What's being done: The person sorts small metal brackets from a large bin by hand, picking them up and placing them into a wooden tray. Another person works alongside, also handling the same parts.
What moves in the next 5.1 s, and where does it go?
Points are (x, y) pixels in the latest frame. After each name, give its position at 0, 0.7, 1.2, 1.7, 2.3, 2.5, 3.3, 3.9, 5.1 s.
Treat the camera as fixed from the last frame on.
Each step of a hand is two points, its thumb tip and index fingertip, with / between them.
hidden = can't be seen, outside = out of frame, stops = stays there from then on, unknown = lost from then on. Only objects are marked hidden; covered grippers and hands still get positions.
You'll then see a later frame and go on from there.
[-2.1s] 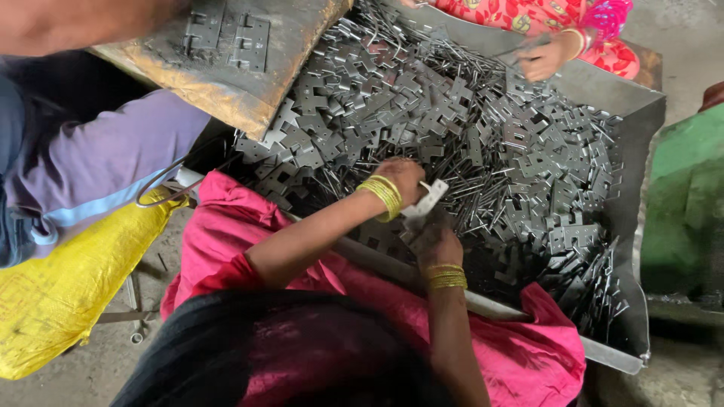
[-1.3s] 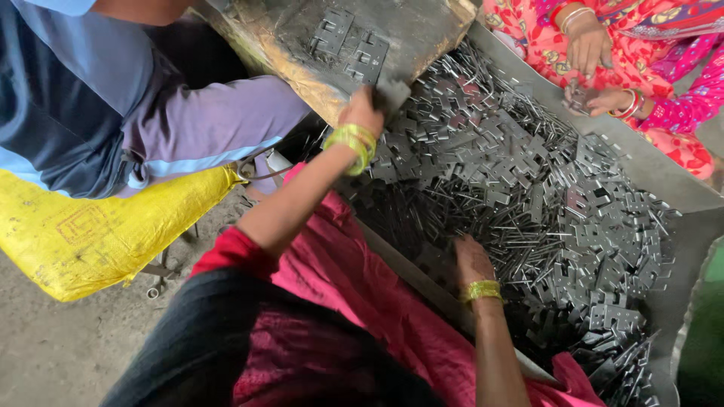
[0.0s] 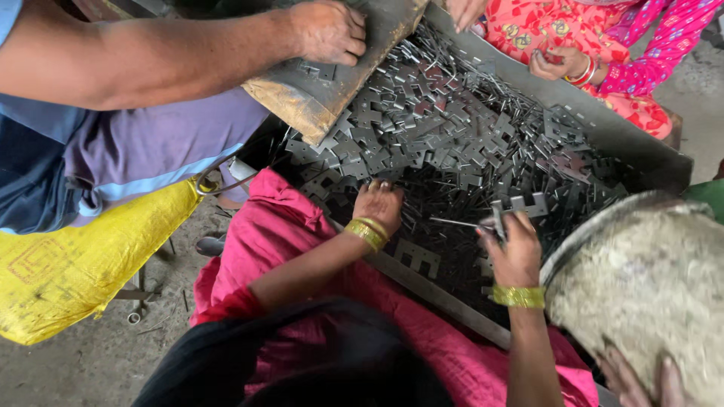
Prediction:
grey metal hinge bracket: (515, 213) (442, 267) (446, 263) (459, 258) (467, 265) (469, 275) (459, 272) (432, 260) (346, 43)
left hand: (395, 205)/(396, 198) (413, 160)/(423, 132) (412, 153)/(421, 133) (398, 175)/(402, 138) (439, 200)/(439, 186) (432, 200)/(430, 196) (398, 209)/(399, 201) (434, 234)/(433, 217) (351, 74)/(331, 22)
right hand: (481, 228)/(490, 222) (453, 252)/(452, 238) (457, 245)/(451, 236) (459, 246)/(457, 234) (470, 255)/(460, 245) (474, 269)/(469, 251) (459, 270)/(457, 259) (445, 244)/(433, 238) (460, 251)/(462, 244)

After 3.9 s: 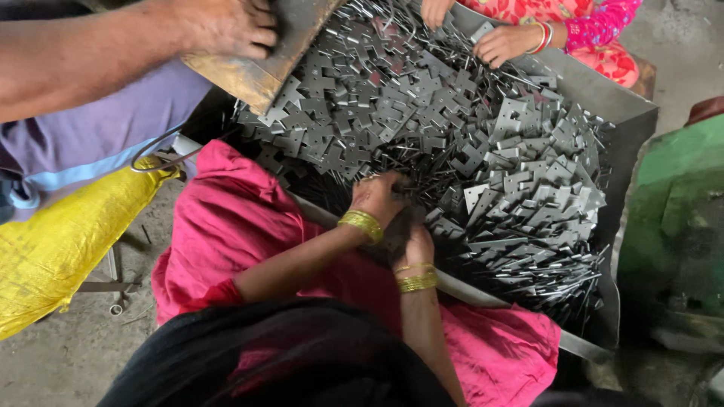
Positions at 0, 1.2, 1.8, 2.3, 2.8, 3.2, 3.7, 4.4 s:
grey metal hinge bracket: (402, 226) outside (267, 17) stops
grey metal hinge bracket: hidden hidden (402, 192) (422, 192) (447, 181) (478, 250) (422, 227) (383, 201)
left hand: (403, 201)/(401, 184) (302, 38)/outside (376, 221)/(376, 187) (386, 197)/(377, 177) (365, 208)/(368, 194) (399, 186)/(396, 185) (363, 193)/(367, 182) (372, 205)/(373, 190)
right hand: (418, 210)/(406, 205) (430, 216)/(433, 209) (404, 191)/(393, 185) (419, 200)/(416, 187) (437, 189)/(450, 192) (492, 230)/(485, 232) (422, 217)/(419, 208) (407, 194)/(406, 197)

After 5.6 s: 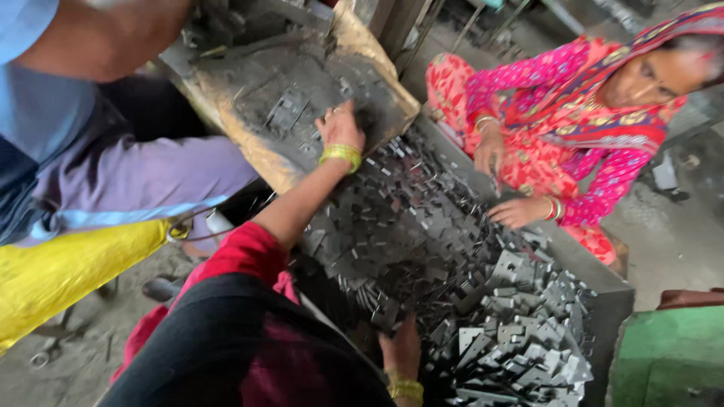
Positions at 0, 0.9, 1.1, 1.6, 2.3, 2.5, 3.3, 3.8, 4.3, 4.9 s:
grey metal hinge bracket: (360, 115) (324, 139) (324, 139) (324, 139) (324, 139) hidden hidden hidden hidden hidden
grey metal hinge bracket: hidden hidden hidden hidden (352, 293) (358, 285) (379, 320) (323, 256) (336, 177) (300, 127)
grey metal hinge bracket: hidden hidden hidden hidden hidden hidden hidden hidden (427, 330) (351, 338)
left hand: (358, 129)/(355, 103) (336, 306)/(349, 293) (337, 308)/(349, 295) (362, 315)/(363, 313) (339, 295)/(342, 277) (340, 283)/(347, 269) (358, 319)/(357, 296) (328, 263)/(330, 250) (332, 186)/(329, 163) (356, 310)/(359, 302)
right hand: (381, 333)/(411, 306) (415, 292)/(416, 276) (414, 305)/(417, 289) (412, 304)/(413, 293) (413, 310)/(413, 307) (401, 307)/(400, 301) (399, 310)/(384, 304) (386, 339)/(389, 319) (414, 341)/(418, 334) (357, 329)/(360, 314)

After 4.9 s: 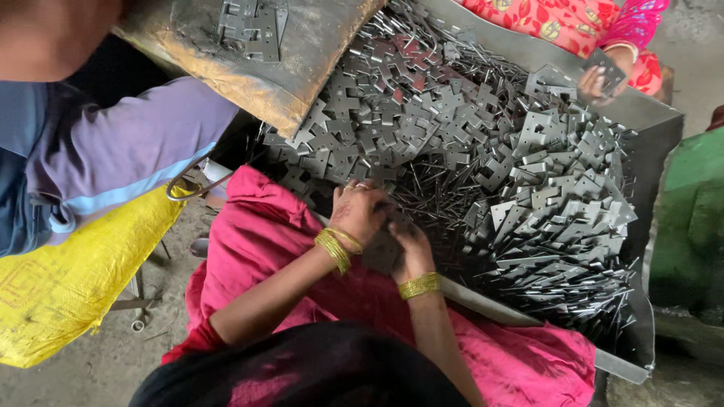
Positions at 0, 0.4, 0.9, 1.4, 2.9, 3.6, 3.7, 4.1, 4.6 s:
grey metal hinge bracket: (387, 243) (424, 237) (474, 230) (449, 253) (443, 233) (403, 208) (409, 205) (360, 175) (318, 11)
grey metal hinge bracket: hidden hidden hidden hidden hidden (486, 225) (481, 229) (432, 207) (455, 247)
left hand: (385, 217)/(386, 208) (368, 208)/(370, 200) (405, 178)/(405, 165) (385, 179)/(398, 166) (436, 236)/(426, 214) (400, 216)/(398, 197) (401, 214)/(400, 193) (359, 185)/(353, 171) (317, 24)/(304, 3)
right hand: (391, 233)/(390, 219) (442, 219)/(441, 214) (483, 217)/(479, 216) (467, 240)/(459, 230) (451, 234)/(436, 227) (495, 247)/(505, 236) (475, 242)/(480, 231) (447, 216)/(452, 205) (455, 253)/(460, 248)

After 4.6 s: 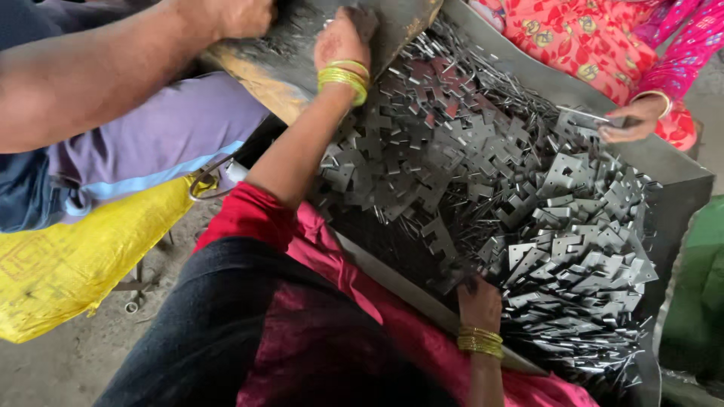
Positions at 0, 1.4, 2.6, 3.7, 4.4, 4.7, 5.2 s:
grey metal hinge bracket: (360, 23) (328, 33) hidden hidden hidden hidden hidden
grey metal hinge bracket: (462, 275) hidden (439, 261) (374, 224) (326, 37) stops
grey metal hinge bracket: hidden hidden hidden hidden hidden (569, 311) (444, 267)
left hand: (357, 35)/(347, 13) (428, 168)/(432, 156) (438, 185)/(433, 161) (355, 231)/(364, 208) (395, 126)/(398, 119) (440, 165)/(439, 138) (381, 170)/(377, 166)
right hand: (461, 281)/(467, 277) (452, 191)/(467, 195) (450, 249)/(440, 239) (459, 226)/(465, 240) (457, 241)/(470, 243) (571, 292)/(569, 292) (452, 256)/(452, 247)

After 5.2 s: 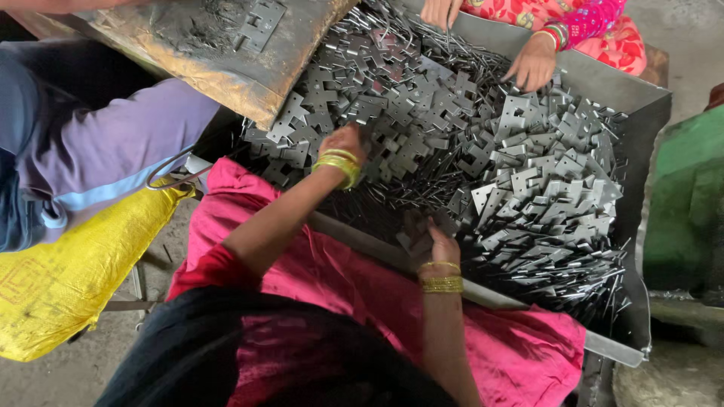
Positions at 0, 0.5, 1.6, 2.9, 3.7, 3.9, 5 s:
grey metal hinge bracket: (425, 232) (406, 211) (330, 107) hidden hidden hidden hidden
grey metal hinge bracket: hidden hidden hidden (515, 211) (432, 209) (397, 198) (255, 37)
left hand: (350, 151)/(347, 149) (397, 220)/(394, 203) (328, 122)/(322, 109) (428, 155)/(418, 146) (426, 212)/(421, 184) (389, 206)/(389, 191) (354, 176)/(349, 148)
right hand: (431, 220)/(430, 211) (417, 203)/(411, 204) (421, 197)/(446, 202) (499, 213)/(507, 214) (426, 208)/(426, 205) (436, 194)/(455, 199) (407, 208)/(423, 203)

